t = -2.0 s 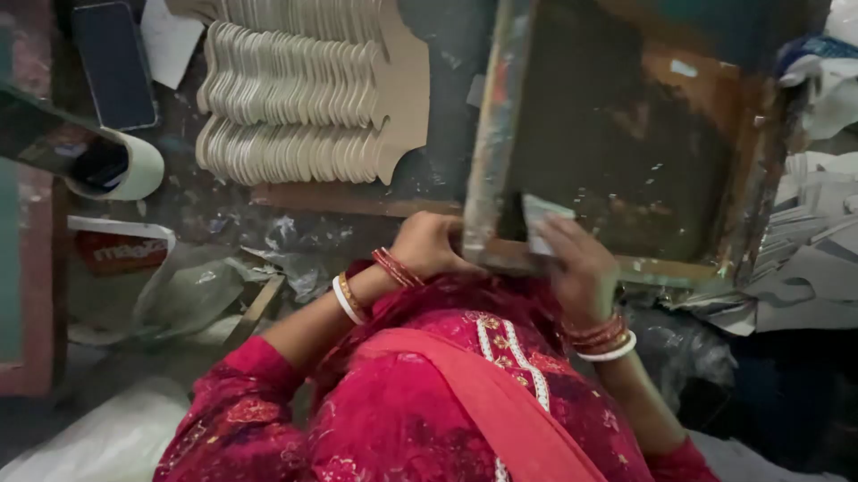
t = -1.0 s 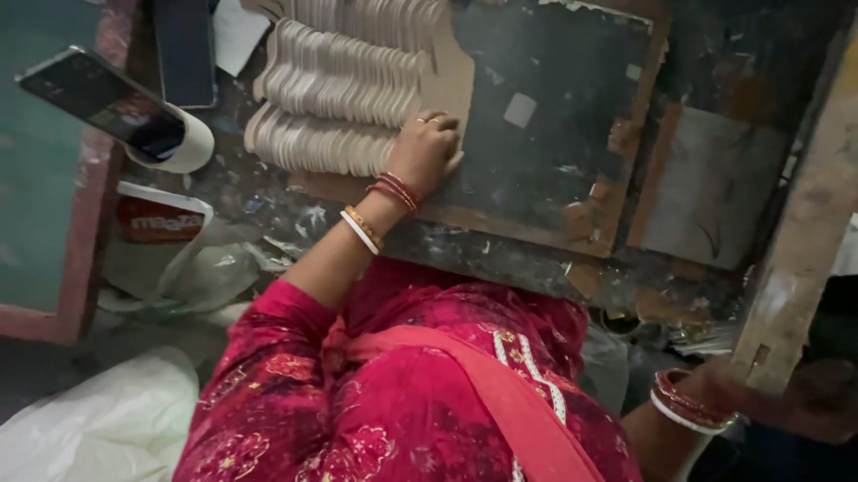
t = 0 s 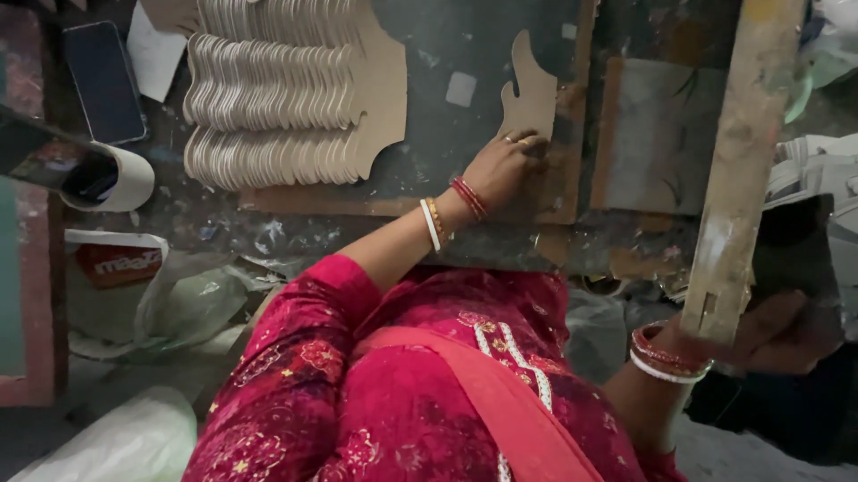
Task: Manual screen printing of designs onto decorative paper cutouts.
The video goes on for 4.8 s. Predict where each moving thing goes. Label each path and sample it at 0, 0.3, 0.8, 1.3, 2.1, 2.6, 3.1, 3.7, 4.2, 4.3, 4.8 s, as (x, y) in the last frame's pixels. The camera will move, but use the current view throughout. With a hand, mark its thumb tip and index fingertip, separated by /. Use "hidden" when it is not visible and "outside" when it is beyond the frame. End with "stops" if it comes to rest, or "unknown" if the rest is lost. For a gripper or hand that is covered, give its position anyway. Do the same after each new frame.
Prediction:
wooden screen printing frame: (753, 114) (714, 94) (600, 94) (606, 83) (663, 94) (718, 92) (732, 104) (744, 128) (625, 76) (610, 79) (606, 88)
small flat squeegee: (794, 241) (726, 236) (548, 202) (511, 67) (657, 224) (767, 243) (778, 249) (789, 260) (547, 207) (523, 179) (519, 155)
brown paper cutout: (382, 87) (382, 87) (382, 87) (382, 87) (382, 87) (386, 76) (496, 112) (541, 107) hidden hidden hidden
left hand: (538, 175)/(546, 164) (528, 216)/(543, 205) (458, 251)/(430, 228) (455, 260)/(427, 238) (505, 130)/(502, 122) (411, 120)/(399, 88) (495, 174)/(514, 154) (529, 168)/(556, 157) (471, 213)/(469, 212) (469, 251)/(443, 222) (452, 260)/(432, 241)
right hand: (790, 305)/(830, 319) (736, 280)/(753, 282) (555, 212)/(556, 197) (518, 83)/(508, 62) (671, 256)/(696, 238) (757, 288)/(760, 284) (772, 301)/(791, 305) (783, 287)/(799, 290) (560, 230)/(555, 206) (533, 197)/(530, 176) (531, 177)/(509, 158)

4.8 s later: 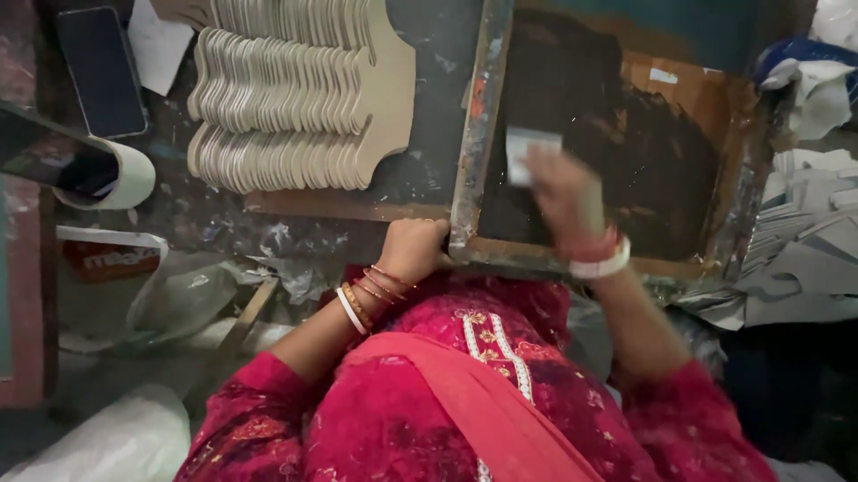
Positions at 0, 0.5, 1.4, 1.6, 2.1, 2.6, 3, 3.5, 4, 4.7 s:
wooden screen printing frame: (623, 87) (731, 88) (783, 117) (800, 112) (796, 132) (751, 132) (644, 110) (622, 100) (613, 96) (636, 94)
small flat squeegee: (531, 155) (717, 249) hidden hidden (826, 270) (776, 255) (666, 179) (574, 194) (528, 45) (589, 223)
brown paper cutout: (390, 91) (390, 91) (389, 72) (441, 106) (559, 68) (553, 116) hidden hidden hidden hidden
left hand: (458, 260)/(438, 240) (535, 296)/(568, 208) (408, 134)/(403, 119) (456, 160)/(457, 145) (557, 152)/(569, 131) (538, 199)/(559, 188) (479, 257)/(460, 227) (471, 255)/(452, 224) (465, 261)/(434, 241) (498, 276)/(488, 238)
right hand: (542, 178)/(521, 158) (714, 285)/(736, 276) (747, 335)/(808, 348) (762, 336)/(827, 347) (789, 328)/(834, 343) (766, 313)/(781, 312) (662, 191)/(669, 181) (579, 201)/(593, 198) (528, 57)/(523, 37) (589, 239)/(600, 225)

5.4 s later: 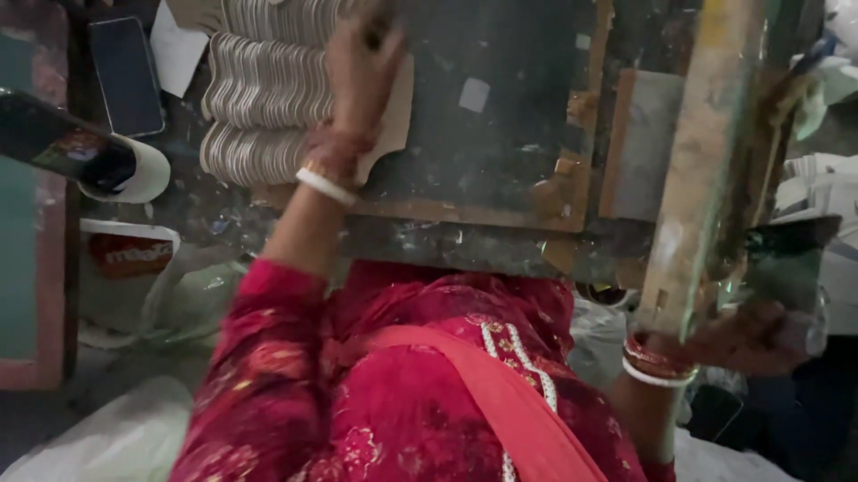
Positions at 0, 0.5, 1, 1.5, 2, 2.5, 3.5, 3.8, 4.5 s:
wooden screen printing frame: (737, 114) (742, 118) (747, 143) (742, 143) (671, 109) (605, 96) (653, 88) (685, 100) (747, 120)
small flat squeegee: (788, 261) (798, 267) (796, 276) (798, 272) (667, 242) (521, 182) (639, 236) (684, 241) (804, 257)
brown paper cutout: (391, 100) (411, 107) (530, 80) (538, 117) (531, 119) (531, 119) (531, 119) (538, 121) hidden
brown paper cutout: hidden hidden (440, 113) (440, 113) (440, 113) (440, 113) (440, 113) (440, 113) (514, 94)
left hand: (403, 29)/(392, 28) (429, 156)/(423, 156) (525, 147)/(534, 138) (537, 186)/(549, 173) (507, 245)/(519, 234) (462, 255)/(439, 238) (512, 277)/(517, 237) (531, 113)/(521, 105) (511, 164)/(524, 154)
right hand: (769, 302)/(787, 298) (796, 320)/(806, 328) (802, 325)/(812, 321) (798, 322)/(828, 323) (669, 258)/(681, 248) (521, 191)/(521, 175) (626, 252)/(644, 238) (702, 272)/(728, 260) (797, 310)/(806, 325)

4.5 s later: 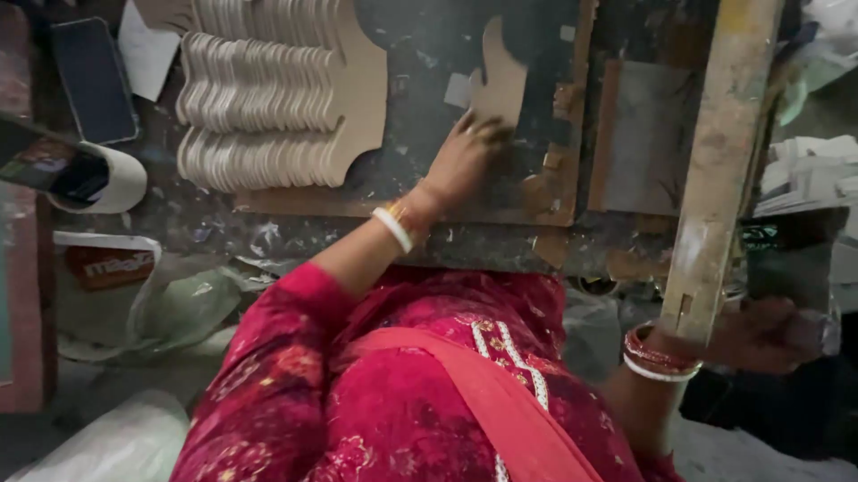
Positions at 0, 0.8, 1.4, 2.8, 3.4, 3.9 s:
wooden screen printing frame: (735, 114) (727, 124) (604, 90) (782, 97) (767, 104) (767, 112)
small flat squeegee: (791, 252) (780, 241) (515, 87) (823, 240) (800, 257) (800, 250)
brown paper cutout: (499, 91) (532, 110) hidden outside hidden hidden
brown paper cutout: (363, 94) (363, 94) (363, 94) hidden (388, 104) (530, 80)
left hand: (498, 162)/(511, 152) (521, 192)/(539, 181) (454, 256)/(431, 236) outside (412, 169)/(419, 150) (536, 155)/(546, 134)
right hand: (785, 306)/(793, 319) (779, 293)/(774, 302) (526, 110)/(519, 87) (769, 284)/(822, 316) (740, 288)/(791, 313) (754, 292)/(798, 311)

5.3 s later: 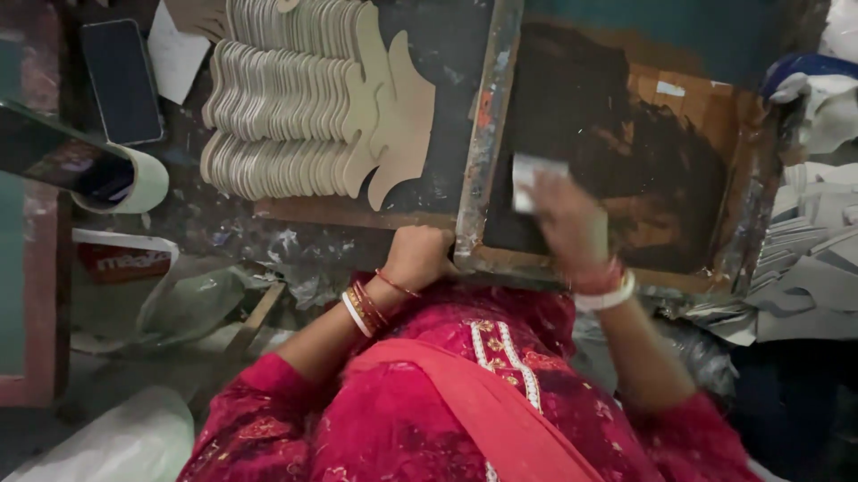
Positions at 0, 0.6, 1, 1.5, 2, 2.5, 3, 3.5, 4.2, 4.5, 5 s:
wooden screen printing frame: (630, 100) (740, 104) (803, 118) (796, 134) (796, 152) (711, 99) (638, 96) (639, 93) outside (854, 119) (841, 142)
small flat squeegee: (536, 183) (756, 254) (840, 278) (835, 280) (830, 293) (692, 247) (552, 73) (542, 233) hidden hidden hidden
brown paper cutout: hidden (548, 129) (504, 18) hidden hidden hidden hidden hidden hidden hidden hidden
brown paper cutout: (405, 120) (405, 120) (464, 122) (530, 124) (560, 118) (560, 121) hidden hidden (570, 127) hidden hidden
brown paper cutout: hidden hidden hidden (397, 97) (397, 97) (397, 97) (397, 97) (397, 97) (397, 97) (412, 105) (437, 117)
left hand: (460, 265)/(443, 251) (525, 189)/(523, 151) (456, 21)/(463, 24) (508, 188)/(529, 173) (550, 186)/(566, 178) (532, 241)/(549, 225) (473, 267)/(453, 247) (481, 272)/(456, 252) (542, 96)/(539, 96) (443, 57)/(425, 33) (448, 185)/(448, 169)
right hand: (550, 208)/(522, 184) (745, 300)/(752, 286) (749, 345)/(827, 370) (767, 354)/(831, 379) (788, 327)/(835, 345) (694, 272)/(705, 251) (553, 96)/(540, 71) (551, 263)/(532, 233) (857, 338)/outside unknown

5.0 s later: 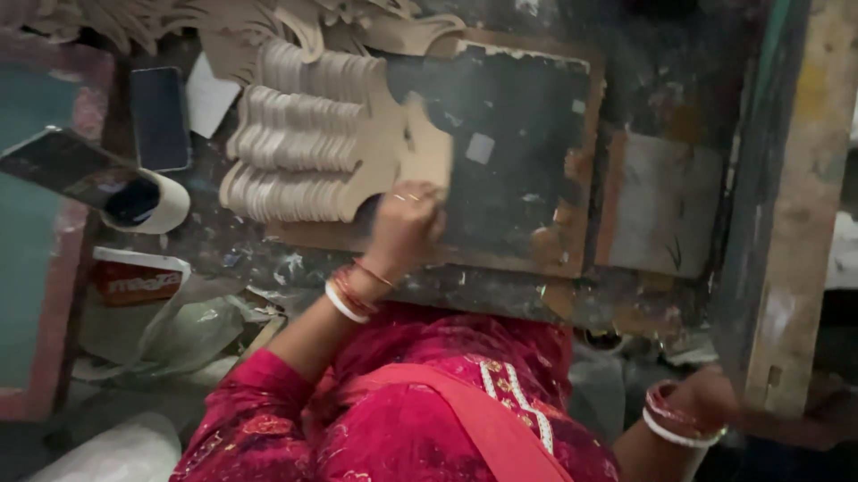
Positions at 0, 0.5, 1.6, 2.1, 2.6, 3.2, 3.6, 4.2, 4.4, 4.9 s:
wooden screen printing frame: (791, 187) (778, 196) (771, 208) (659, 114) (611, 130) (613, 144) (617, 136) (746, 166) (772, 156) (759, 182)
small flat squeegee: hidden (836, 328) (826, 333) (629, 272) (577, 238) (528, 140) (531, 252) (790, 285) (820, 289) hidden
brown paper cutout: hidden hidden (538, 174) (520, 166) hidden hidden hidden (547, 171) (515, 80) hidden
brown paper cutout: (426, 161) (432, 134) (431, 121) (431, 121) (431, 121) (431, 121) (431, 121) (431, 121) (431, 121) (487, 126)
left hand: (439, 221)/(440, 206) (454, 173)/(453, 171) (531, 231)/(548, 223) (493, 256)/(503, 253) (456, 271)/(442, 258) (467, 301)/(440, 278) (481, 296)/(462, 269) (536, 168)/(532, 160) (466, 92)/(459, 93) (492, 190)/(504, 172)
right hand: (762, 374)/(816, 384) (808, 384)/(836, 390) (777, 363)/(823, 376) (622, 280)/(629, 268) (578, 252)/(583, 236) (540, 160)/(527, 142) (538, 285)/(524, 254) (767, 321)/(793, 337) (798, 339)/(817, 344) (764, 337)/(810, 357)

